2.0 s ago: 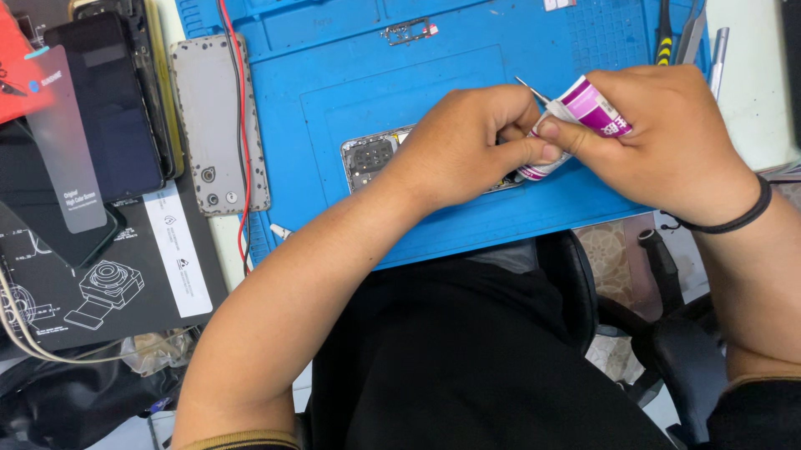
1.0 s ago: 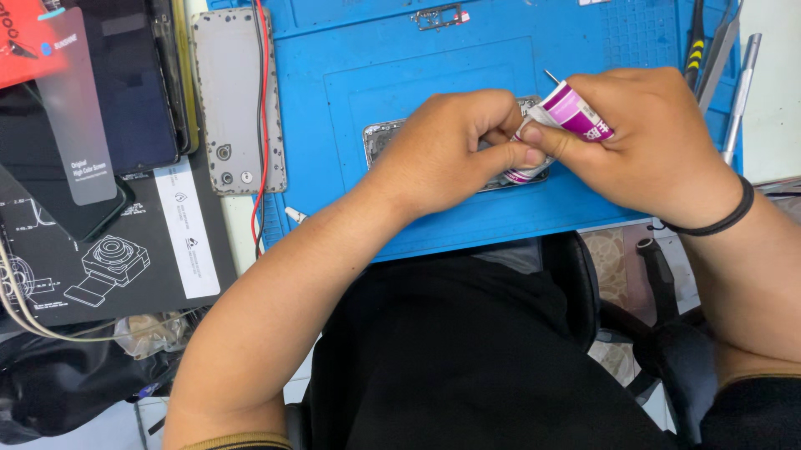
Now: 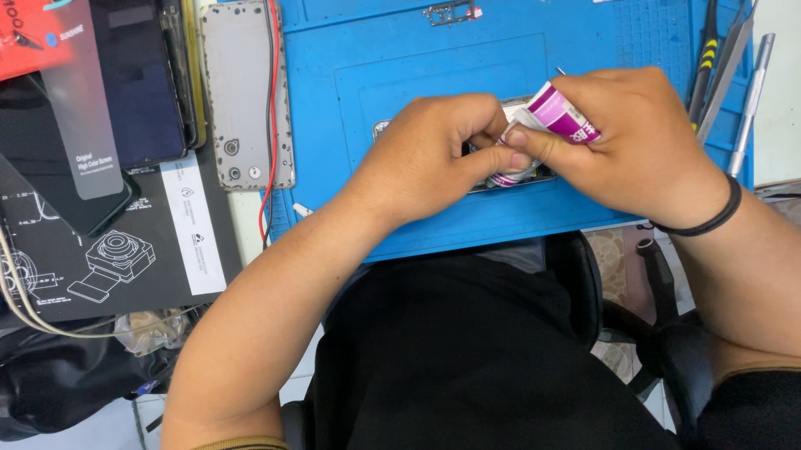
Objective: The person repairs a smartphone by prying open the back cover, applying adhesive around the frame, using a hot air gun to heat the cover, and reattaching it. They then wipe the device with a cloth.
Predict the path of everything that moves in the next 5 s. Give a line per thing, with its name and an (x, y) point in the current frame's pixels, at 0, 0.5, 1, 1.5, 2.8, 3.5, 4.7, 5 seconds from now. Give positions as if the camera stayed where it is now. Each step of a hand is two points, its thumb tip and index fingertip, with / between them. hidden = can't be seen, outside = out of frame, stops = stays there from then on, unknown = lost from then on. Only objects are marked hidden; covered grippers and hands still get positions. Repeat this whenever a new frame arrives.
white and purple glue tube: (541, 125) (517, 124) (504, 126) (489, 127) (444, 133) (440, 129) (433, 87) (538, 13)
left hand: (527, 161)/(503, 152) (502, 163)/(482, 153) (488, 163)/(468, 156) (475, 166)/(455, 159) (431, 169)/(419, 162) (424, 164)/(409, 156) (421, 127)/(409, 114) (338, 136)/(320, 97)
right hand: (512, 144)/(531, 118) (490, 147)/(514, 129) (478, 147)/(499, 126) (461, 148)/(487, 131) (422, 155)/(439, 136) (419, 144)/(445, 129) (402, 103)/(428, 89) outside/(550, 16)

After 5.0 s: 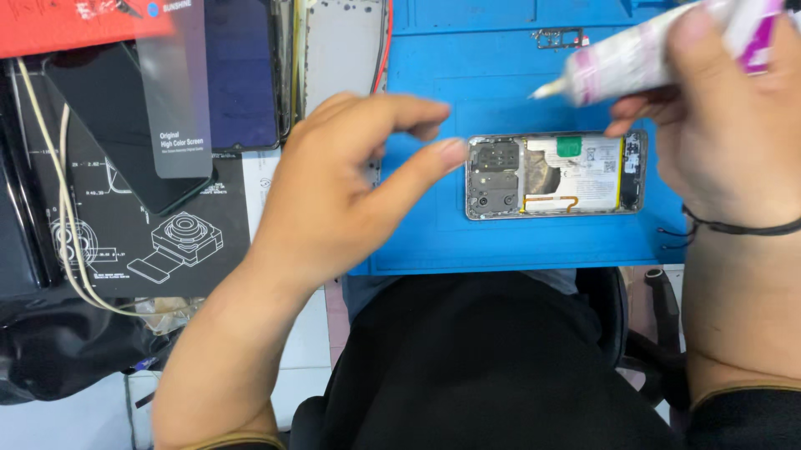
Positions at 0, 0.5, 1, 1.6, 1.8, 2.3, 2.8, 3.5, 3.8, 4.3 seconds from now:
white and purple glue tube: (657, 53) (770, 80) (765, 142) (595, 158) (567, 149) (546, 134) (548, 148) (552, 175) (594, 168) (589, 211)
small white glue cap: (386, 223) (384, 227) (399, 241) (447, 287) (452, 283) (453, 279) (451, 276) (445, 264) (438, 260) (447, 263)
left hand: (457, 155)/(441, 112) (376, 242)/(381, 218) (399, 255)/(394, 237) (453, 307)/(442, 285) (458, 302)/(446, 283) (460, 300)/(447, 283) (460, 298)/(447, 277) (452, 283)/(445, 265) (430, 257)/(454, 271) (432, 250)/(449, 286)
right hand: (704, 42)/(665, 56) outside/(762, 80) (797, 168)/(756, 162) (610, 182)/(612, 177) (583, 164)/(588, 169) (564, 144)/(567, 152) (568, 153)/(575, 160) (560, 178)/(574, 181) (643, 176)/(588, 181) (587, 237)/(559, 210)

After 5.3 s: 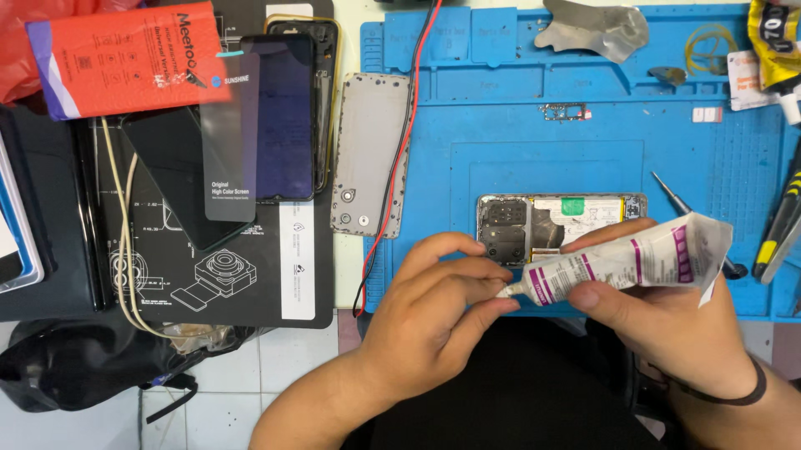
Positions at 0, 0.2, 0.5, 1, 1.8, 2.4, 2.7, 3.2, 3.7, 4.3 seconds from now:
white and purple glue tube: (619, 262) (618, 219) outside outside outside stops
small white glue cap: (506, 292) (490, 248) outside hidden hidden outside stops
grey phone back cover: (370, 155) (370, 155) (370, 155) (377, 150) (386, 180) (407, 232) (346, 213) (404, 216) (409, 219) (378, 228)
left hand: (513, 313)/(496, 293) (500, 263)/(482, 235) (374, 221)/(360, 201) (389, 215)/(338, 193) (367, 295)/(313, 248) (387, 262)/(458, 241) (299, 236)/(392, 201) (374, 238)/(445, 218) (380, 236)/(455, 224) (335, 240)/(406, 211)
right hand: (579, 294)/(580, 253) (573, 244)/(575, 213) outside outside (488, 255)/(467, 198) (594, 253)/(603, 250) outside (628, 148)/(622, 124) (502, 231)/(499, 211) outside

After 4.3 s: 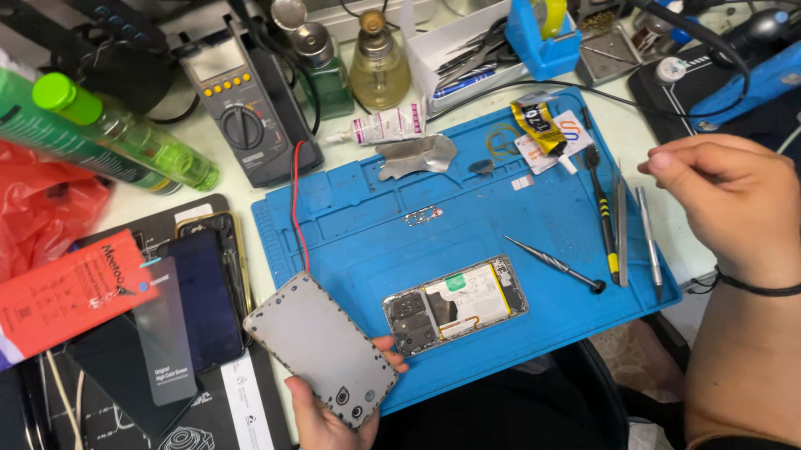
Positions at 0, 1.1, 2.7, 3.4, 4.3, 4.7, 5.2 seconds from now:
grey phone back cover: (323, 350) (296, 355) (325, 325) (267, 312) (261, 331) stops
blue rotary tool with metal rod: (743, 87) (743, 87) hidden (523, 395) (522, 404) stops
left hand: (284, 378)/(345, 324) (255, 387)/(307, 320) (283, 357)/(374, 314) (226, 368)/(334, 302) (216, 397)/(358, 343) (219, 396)/(345, 334) (217, 407)/(346, 340)
right hand: (655, 161)/(654, 171) (704, 242)/(712, 257) (643, 192)/(647, 172) (529, 421)/(500, 361) (529, 434)/(505, 373) stops

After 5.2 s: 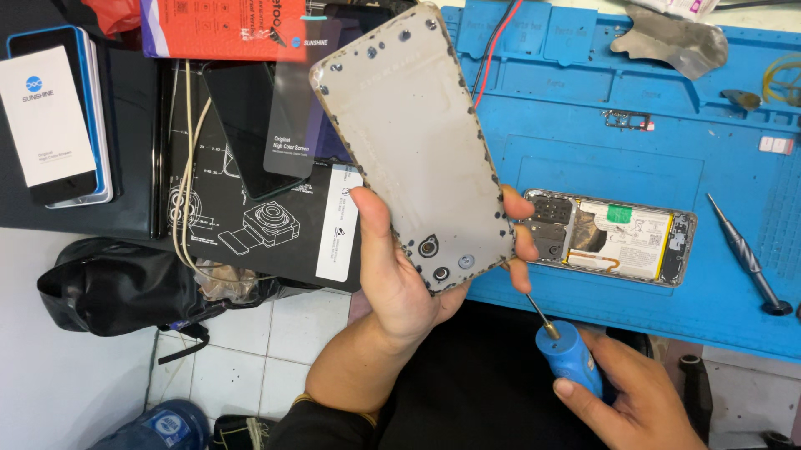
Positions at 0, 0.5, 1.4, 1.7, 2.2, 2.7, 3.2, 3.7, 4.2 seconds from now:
grey phone back cover: (414, 148) (412, 151) (416, 149) (418, 153) (405, 155) (406, 160) (419, 169) (423, 191) (434, 200)
blue rotary tool with metal rod: (571, 361) (572, 358) (547, 371) (545, 372) (557, 385) (525, 369) (567, 363) (600, 341) (610, 341)
left hand: (344, 194)/(496, 201) (344, 195)/(496, 200) (359, 200)/(502, 194) (360, 205)/(502, 188) (359, 207)/(490, 177) (339, 229)/(497, 200) (349, 212)/(491, 184) (355, 219)/(488, 201) (366, 217)/(488, 198)
right hand: (562, 388)/(567, 331) (565, 386)/(570, 329) (537, 399)/(536, 345) (535, 400)/(534, 347) (543, 409)/(540, 355) (519, 398)/(516, 339) (553, 392)/(555, 329) (582, 369)/(595, 315) (589, 366)/(604, 311)

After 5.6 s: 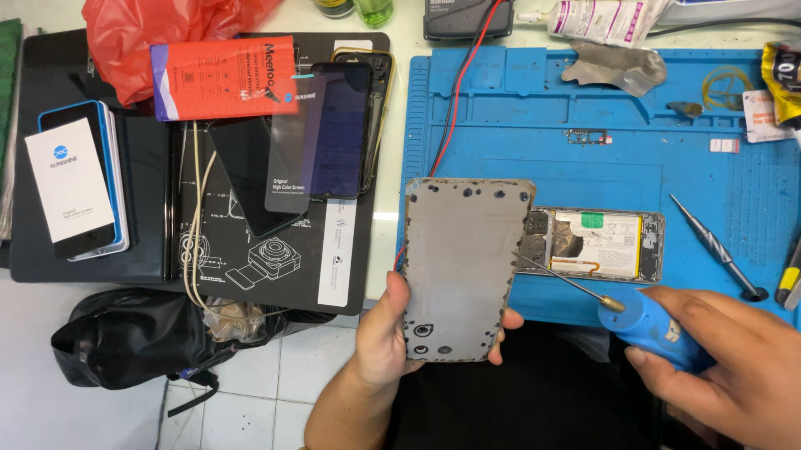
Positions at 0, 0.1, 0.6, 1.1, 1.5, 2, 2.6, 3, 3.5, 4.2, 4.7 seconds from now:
grey phone back cover: (463, 269) (466, 271) (464, 278) (468, 286) (470, 292) (478, 291) (483, 295) (491, 297) (492, 300) (395, 267) (388, 258)
blue rotary tool with metal rod: (655, 330) (657, 329) (661, 328) (673, 320) (684, 317) (689, 318) (682, 311) (671, 307) (678, 307) outside outside
left hand: (388, 267)/(489, 261) (389, 270)/(489, 261) (388, 274)/(485, 260) (395, 282)/(486, 266) (397, 287)/(489, 274) (407, 286)/(496, 280) (419, 294)/(507, 300) (429, 298)/(510, 310) (430, 299)/(510, 311) (343, 279)/(416, 244) (342, 266)/(409, 228)
right hand: (637, 359)/(641, 299) (637, 357)/(640, 299) (642, 359)/(643, 296) (655, 349)/(657, 290) (661, 344)/(665, 287) (673, 345)/(679, 284) (658, 336)/(659, 278) (655, 336)/(654, 280) (655, 336)/(657, 281) outside outside

